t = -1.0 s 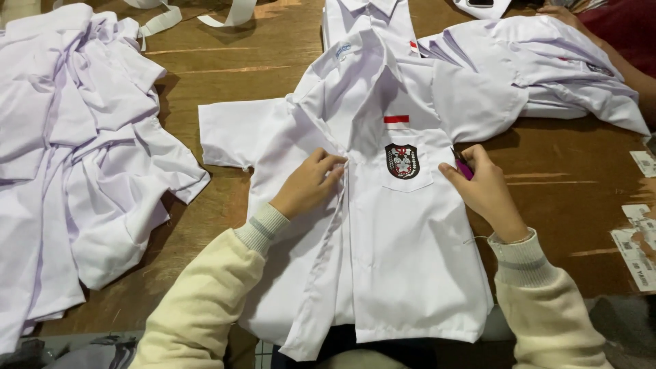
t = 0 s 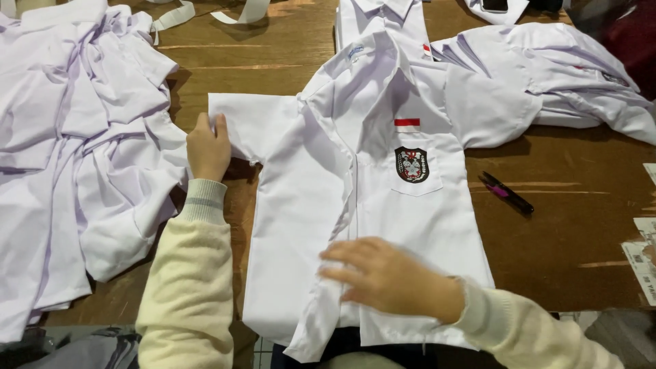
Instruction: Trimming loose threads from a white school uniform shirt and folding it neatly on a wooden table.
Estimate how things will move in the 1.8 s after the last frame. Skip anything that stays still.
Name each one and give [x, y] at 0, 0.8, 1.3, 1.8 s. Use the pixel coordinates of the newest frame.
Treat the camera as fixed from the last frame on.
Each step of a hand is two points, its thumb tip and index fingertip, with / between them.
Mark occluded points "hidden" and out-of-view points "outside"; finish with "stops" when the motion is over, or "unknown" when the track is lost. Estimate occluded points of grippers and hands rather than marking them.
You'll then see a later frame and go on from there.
left hand: [218, 116]/[215, 134] [204, 114]/[202, 127] [201, 116]/[202, 120] [194, 115]/[196, 117]
right hand: [345, 295]/[327, 270] [377, 352]/[381, 328] [293, 143]/[296, 122] [297, 97]/[299, 84]

